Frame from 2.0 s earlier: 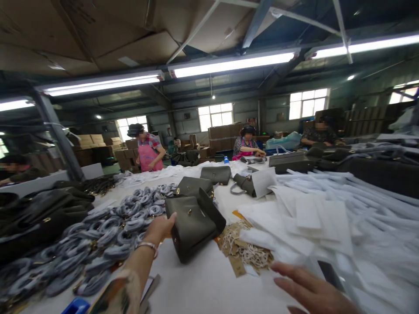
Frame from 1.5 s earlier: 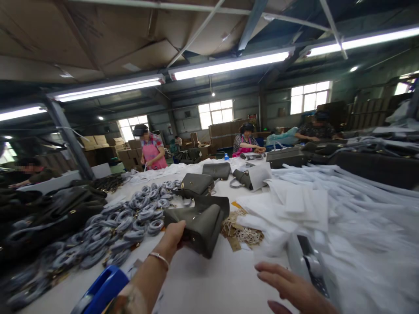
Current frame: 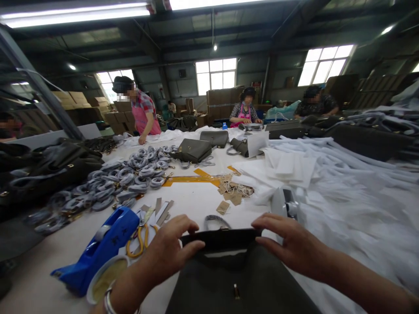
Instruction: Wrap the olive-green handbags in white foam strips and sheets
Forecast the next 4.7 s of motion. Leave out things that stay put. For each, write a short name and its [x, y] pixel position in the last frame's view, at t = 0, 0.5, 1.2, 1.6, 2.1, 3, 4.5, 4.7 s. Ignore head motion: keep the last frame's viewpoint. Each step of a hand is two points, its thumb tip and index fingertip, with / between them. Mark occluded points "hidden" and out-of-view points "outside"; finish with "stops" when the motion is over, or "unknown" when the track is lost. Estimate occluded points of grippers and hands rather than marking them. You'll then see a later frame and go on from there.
olive-green handbag with gold clasp: [234, 277] [231, 287] [229, 283] [230, 288] [229, 286] [224, 268] [228, 287] [223, 286]
right hand: [260, 246]/[252, 237] outside/[271, 306] outside/[269, 292] outside/[282, 285] outside/[277, 300] [282, 273]/[287, 298] [261, 298]/outside [278, 285]/[279, 297]

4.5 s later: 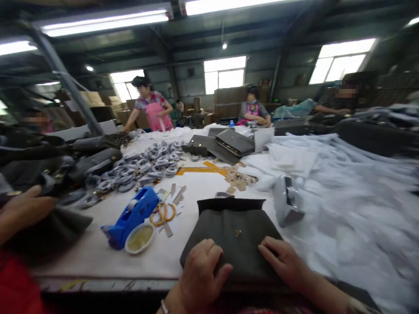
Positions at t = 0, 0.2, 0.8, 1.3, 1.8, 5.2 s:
olive-green handbag with gold clasp: [233, 242] [236, 240] [251, 227] [249, 231] [235, 234] [223, 173]
left hand: [230, 266]/[226, 261] [257, 281]/[264, 261] unknown
right hand: [259, 246]/[265, 259] [272, 236]/[272, 246] [299, 262]/[292, 258] [311, 260]/[306, 265] [270, 252]/[268, 258] unknown

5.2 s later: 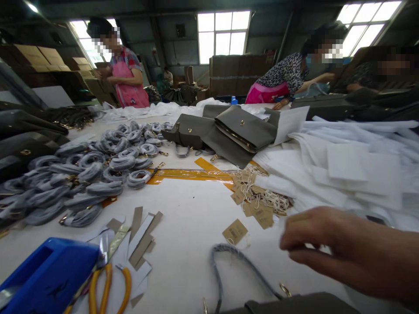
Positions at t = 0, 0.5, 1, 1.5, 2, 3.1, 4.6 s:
brown paper hang tag with string: [235, 232] [231, 230] [219, 213] [233, 234] [246, 241] [232, 278] [208, 291]

